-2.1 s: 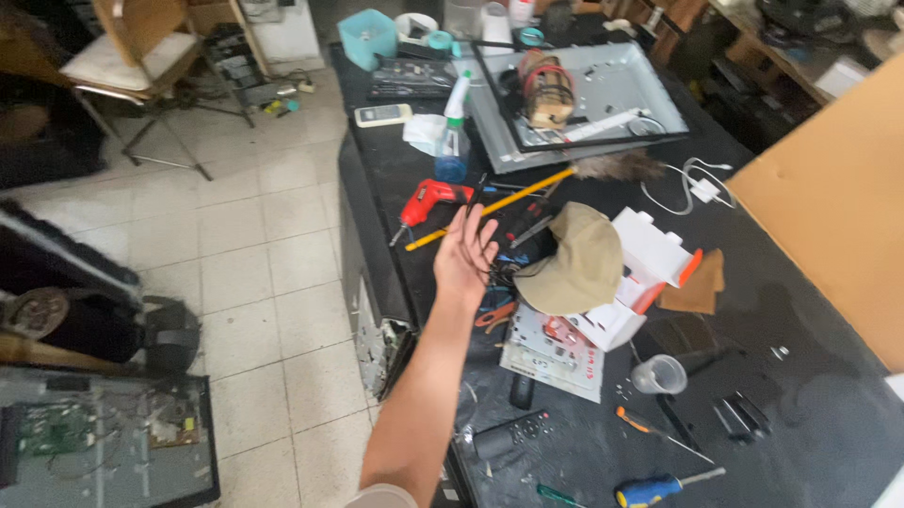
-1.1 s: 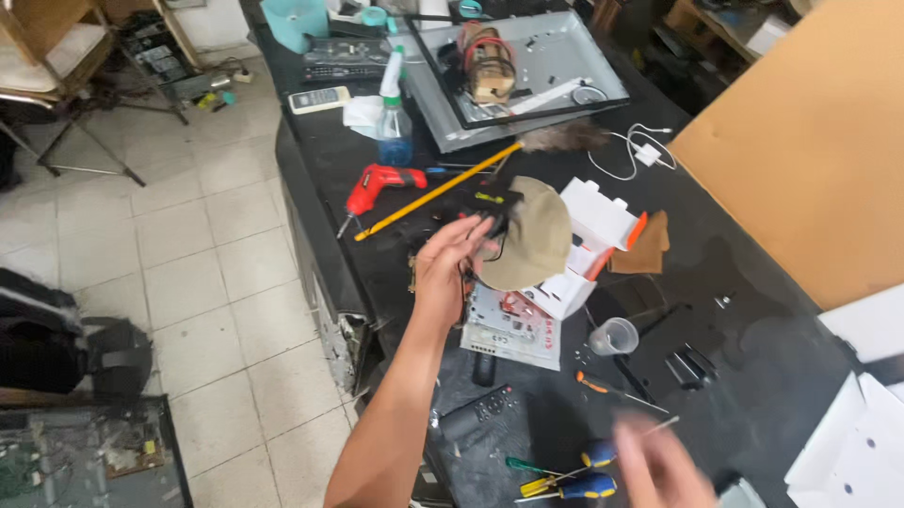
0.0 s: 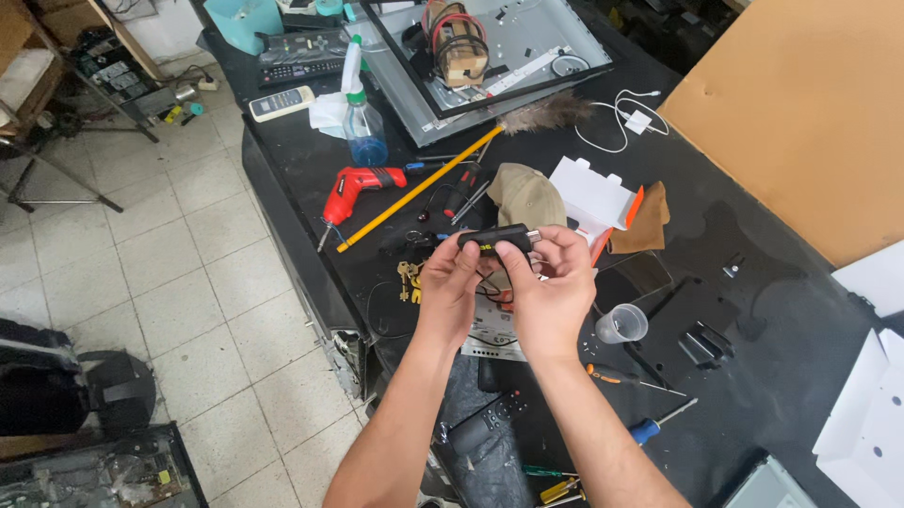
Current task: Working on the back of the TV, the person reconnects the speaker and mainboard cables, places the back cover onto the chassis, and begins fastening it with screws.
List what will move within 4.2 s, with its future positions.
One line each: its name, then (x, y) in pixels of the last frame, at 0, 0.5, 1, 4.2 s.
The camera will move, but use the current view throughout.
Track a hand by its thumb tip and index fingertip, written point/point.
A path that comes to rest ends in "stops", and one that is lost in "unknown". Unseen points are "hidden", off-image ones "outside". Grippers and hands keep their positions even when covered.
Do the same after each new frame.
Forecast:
left hand: (478, 245)/(482, 232) (481, 247)/(486, 237) (478, 245)/(482, 239) (589, 501)/(584, 489)
right hand: (500, 247)/(539, 235) (505, 245)/(540, 242) (502, 245)/(534, 241) outside

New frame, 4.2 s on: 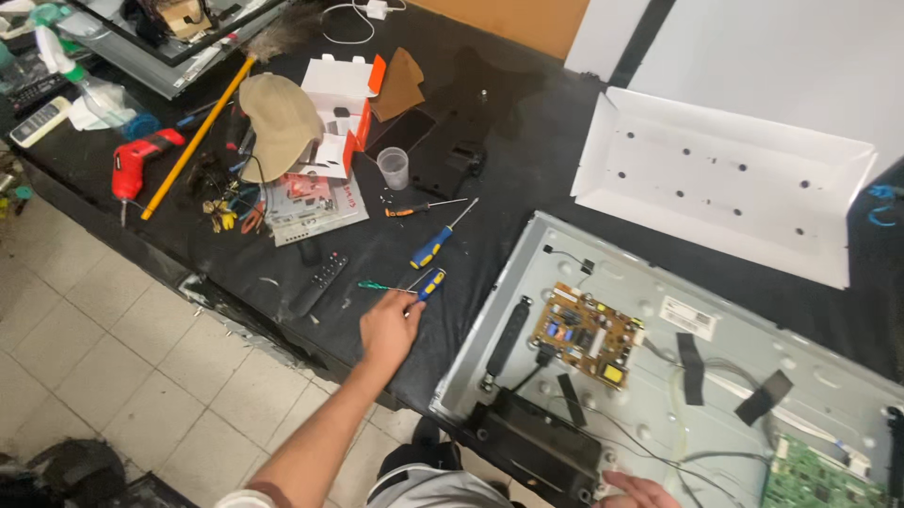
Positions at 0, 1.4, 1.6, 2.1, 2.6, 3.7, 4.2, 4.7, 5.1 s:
black power cord: (523, 380) (523, 380) (523, 380) (540, 352) (536, 354) (534, 356) (537, 438) outside outside
left hand: (422, 306)/(418, 301) (340, 426)/(333, 445) (383, 451)/(374, 445) (548, 355)/(516, 358) (543, 356)/(517, 366) (544, 361)/(516, 368) (564, 442)/(544, 420) outside outside
right hand: (619, 504)/(611, 492) outside outside outside outside outside outside outside outside

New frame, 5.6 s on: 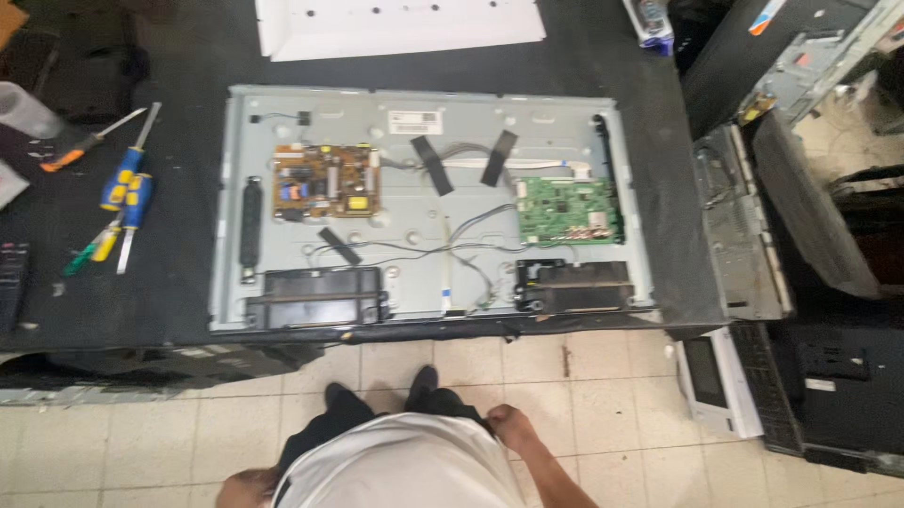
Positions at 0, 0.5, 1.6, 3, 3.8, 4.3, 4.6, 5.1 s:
small wired TV button and sensor board: (482, 303) (482, 303) (444, 327) (454, 328) (454, 328) (454, 328) (449, 334) (450, 336)
left hand: (288, 484)/(284, 477) (220, 433)/(230, 439) (357, 395)/(366, 376) (426, 343)/(427, 344) (235, 304)/(198, 305) (311, 367)/(321, 365) (430, 338)/(433, 339) (433, 334)/(437, 336)
right hand: (489, 419)/(487, 417) (485, 364)/(495, 355) (461, 333)/(461, 324) (488, 357)/(489, 344) (684, 284)/(659, 294) (618, 350)/(614, 347) (463, 342)/(460, 339) (459, 333)/(457, 335)

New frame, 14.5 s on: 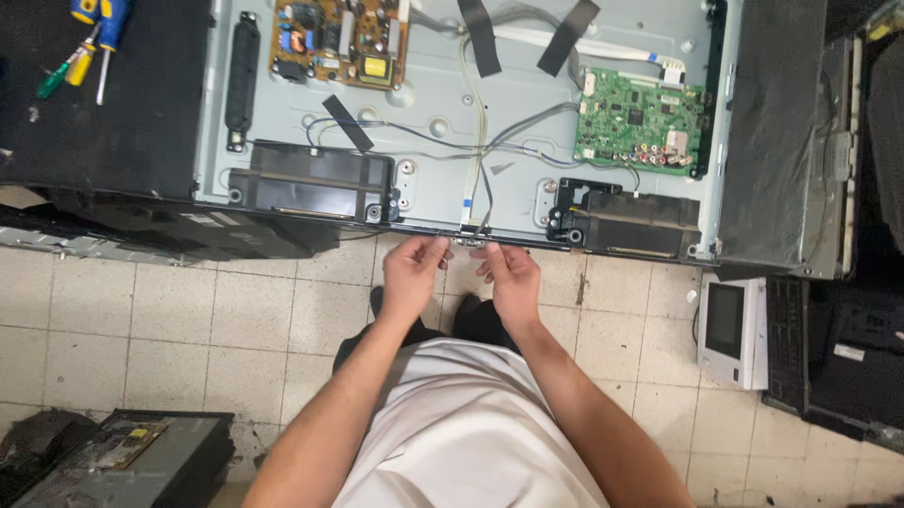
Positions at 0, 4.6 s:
left hand: (443, 239)/(448, 244) (20, 49)/(34, 124)
right hand: (493, 243)/(487, 246) (691, 210)/(687, 174)

